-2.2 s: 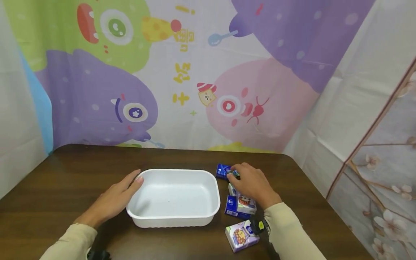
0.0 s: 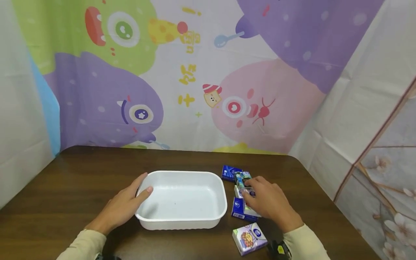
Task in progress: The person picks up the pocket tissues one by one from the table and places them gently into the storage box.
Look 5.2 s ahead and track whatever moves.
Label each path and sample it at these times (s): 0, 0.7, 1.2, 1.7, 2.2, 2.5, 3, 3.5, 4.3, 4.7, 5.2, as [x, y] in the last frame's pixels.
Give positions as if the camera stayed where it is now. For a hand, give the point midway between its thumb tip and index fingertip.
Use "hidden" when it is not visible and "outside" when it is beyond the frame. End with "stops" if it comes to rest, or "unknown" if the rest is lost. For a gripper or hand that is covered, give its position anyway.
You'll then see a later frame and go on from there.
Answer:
right hand: [239, 185] [240, 186] [240, 187] [241, 189] [244, 189] [245, 188] [247, 190] [248, 191] [247, 189] [247, 188] [243, 186]

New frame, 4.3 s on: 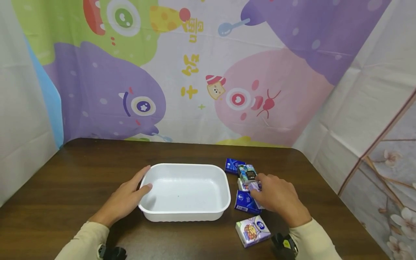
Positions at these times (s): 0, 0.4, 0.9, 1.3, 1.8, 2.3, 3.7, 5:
purple cartoon tissue pack: [257, 194] [257, 192] [254, 190] [250, 187] [244, 186] [237, 183] [218, 180] [208, 188]
right hand: [251, 183] [250, 182] [247, 180] [244, 178] [237, 177] [230, 176] [213, 172] [203, 178]

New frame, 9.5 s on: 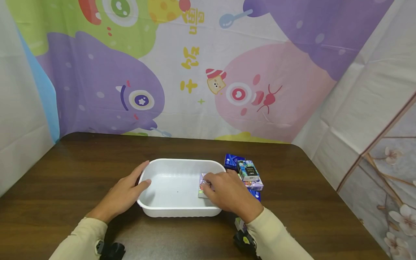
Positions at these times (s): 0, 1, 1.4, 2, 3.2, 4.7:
right hand: [201, 181] [201, 185] [202, 186] [201, 182] [217, 168] [232, 165]

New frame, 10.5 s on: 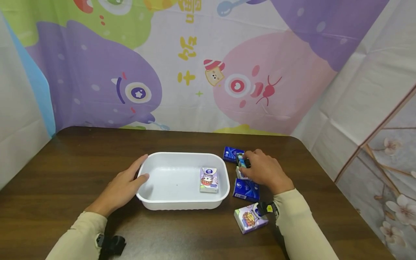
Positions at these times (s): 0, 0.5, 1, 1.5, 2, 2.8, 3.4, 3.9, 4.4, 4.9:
teal and black tissue pack: [245, 162] [245, 162] [245, 162] [245, 161] [245, 162] [245, 162] [243, 159] [241, 157] [238, 157] [234, 157]
right hand: [238, 162] [240, 162] [240, 161] [240, 161] [239, 161] [238, 161] [238, 158] [236, 155] [233, 154] [230, 154]

